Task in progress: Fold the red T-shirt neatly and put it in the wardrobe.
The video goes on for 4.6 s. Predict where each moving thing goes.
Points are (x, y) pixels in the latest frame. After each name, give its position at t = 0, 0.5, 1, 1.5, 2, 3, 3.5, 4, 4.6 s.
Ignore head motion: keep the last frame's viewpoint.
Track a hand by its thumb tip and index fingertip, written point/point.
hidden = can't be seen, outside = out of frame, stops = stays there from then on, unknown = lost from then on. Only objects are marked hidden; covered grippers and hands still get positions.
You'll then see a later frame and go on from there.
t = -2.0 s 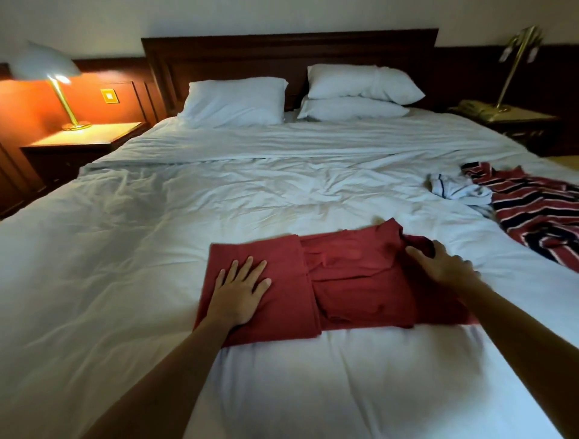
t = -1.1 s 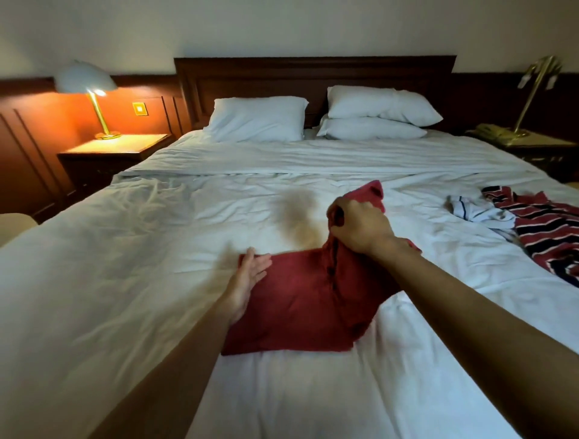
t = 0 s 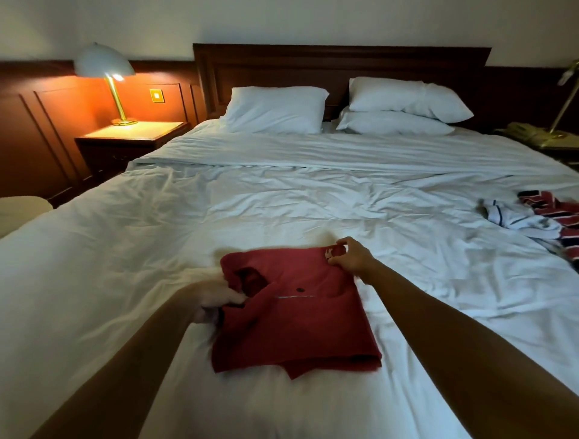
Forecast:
red polo T-shirt: (294, 310) (343, 318) (353, 320) (356, 356) (361, 364) (357, 363) (354, 365) (359, 366) (354, 368)
left hand: (251, 308)/(258, 303) (304, 248)/(285, 254) (338, 339)/(300, 304) (299, 327)/(260, 301) (297, 338)/(265, 331) (262, 302)/(258, 290) (335, 309)/(340, 280) (322, 306)/(321, 295) (338, 285)/(324, 275)
right hand: (327, 261)/(337, 243) (430, 320)/(434, 287) (406, 296)/(415, 281) (419, 335)/(434, 305) (418, 338)/(435, 324) (425, 310)/(428, 294) (388, 286)/(395, 295) (405, 286)/(402, 295) (373, 286)/(385, 282)

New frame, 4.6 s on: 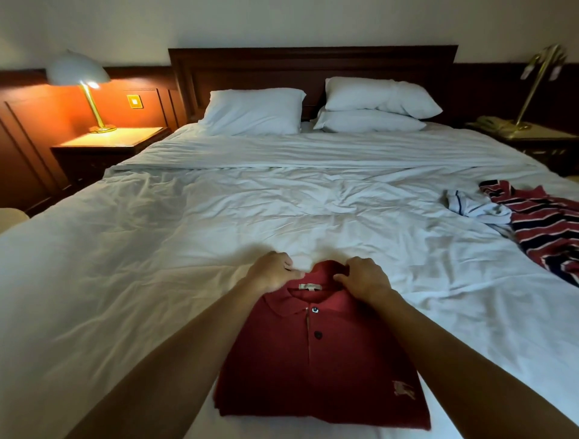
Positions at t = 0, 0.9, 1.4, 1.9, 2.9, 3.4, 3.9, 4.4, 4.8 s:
left hand: (304, 277)/(292, 268) (279, 257)/(279, 259) (277, 292)/(281, 288) (282, 299)/(289, 288) (283, 310)/(295, 295) (280, 286)/(285, 288) (286, 282)/(280, 284) (259, 289)/(235, 309) (249, 297)/(252, 301)
right hand: (336, 276)/(348, 272) (328, 264)/(331, 266) (356, 295)/(345, 289) (341, 291)/(345, 288) (355, 307)/(331, 296) (356, 274)/(348, 282) (322, 288)/(331, 292) (366, 296)/(380, 287) (376, 296)/(375, 286)

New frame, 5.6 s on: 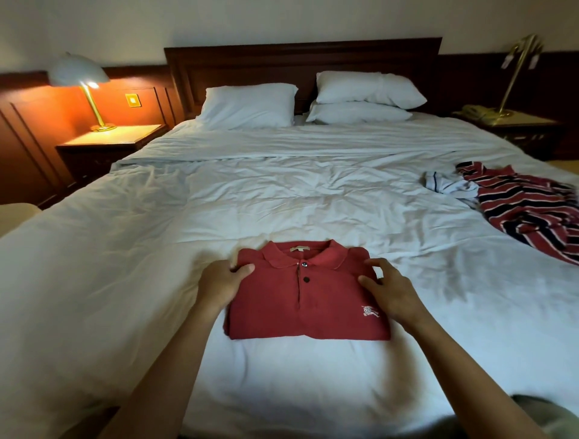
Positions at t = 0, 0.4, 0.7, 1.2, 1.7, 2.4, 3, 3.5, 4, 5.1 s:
red polo T-shirt: (306, 294) (306, 294) (306, 293) (307, 294) (304, 297) (308, 299) (308, 302) (307, 301) (272, 100) hidden
left hand: (250, 265)/(234, 281) (246, 266)/(243, 272) (245, 264)/(242, 267) (264, 266)/(254, 249) (272, 297)/(254, 273) (291, 266)/(276, 246) (285, 256)/(274, 256) (274, 262)/(274, 257) (224, 107)/(216, 103) unknown
right hand: (359, 277)/(362, 265) (361, 278)/(364, 264) (364, 273)/(364, 261) (362, 276)/(370, 257) (339, 302)/(343, 277) (324, 271)/(340, 247) (327, 252)/(338, 257) (332, 261)/(332, 262) (318, 103)/(333, 102) unknown

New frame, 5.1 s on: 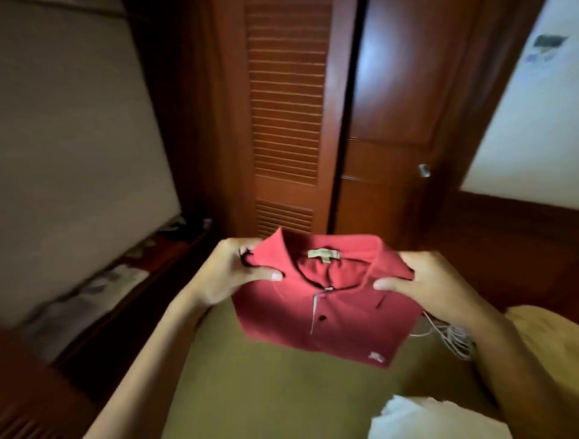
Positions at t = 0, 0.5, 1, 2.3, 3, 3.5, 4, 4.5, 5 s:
red polo T-shirt: (324, 303) (258, 235) (190, 223) (114, 277) (118, 287) stops
left hand: (284, 276)/(276, 262) (230, 234)/(215, 230) (160, 228)/(149, 225) (88, 280)/(80, 282) (89, 292)/(80, 296) (81, 289)/(70, 294) (97, 298)/(68, 299) (107, 306)/(85, 290) (84, 222)/(78, 223)

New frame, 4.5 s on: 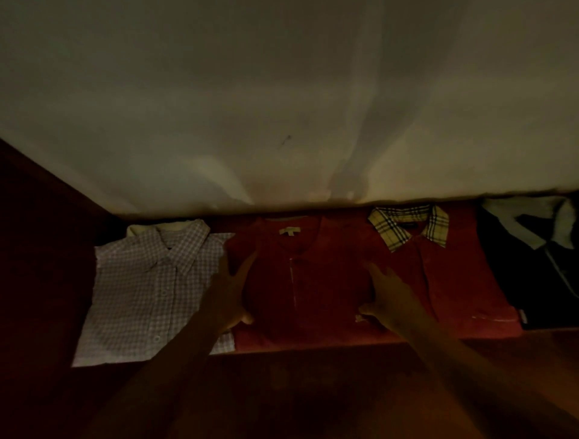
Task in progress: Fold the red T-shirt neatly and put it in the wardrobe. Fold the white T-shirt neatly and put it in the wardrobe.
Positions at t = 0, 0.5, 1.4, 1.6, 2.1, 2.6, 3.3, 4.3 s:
left hand: (252, 326)/(255, 251) (337, 178)/(322, 127) unknown
right hand: (357, 310)/(363, 258) outside unknown

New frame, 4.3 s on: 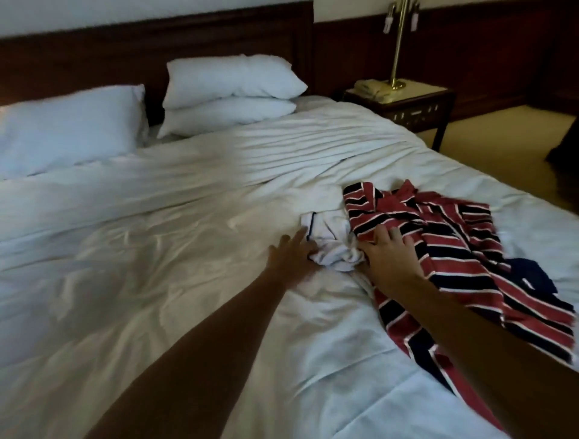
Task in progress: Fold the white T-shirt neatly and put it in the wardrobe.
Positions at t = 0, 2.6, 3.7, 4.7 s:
white T-shirt with navy stripes and lettering: (333, 240) outside outside hidden
red, black and white striped shirt: (452, 267) (351, 347) stops
left hand: (316, 266)/(317, 245) outside unknown
right hand: (359, 272)/(362, 246) outside outside unknown

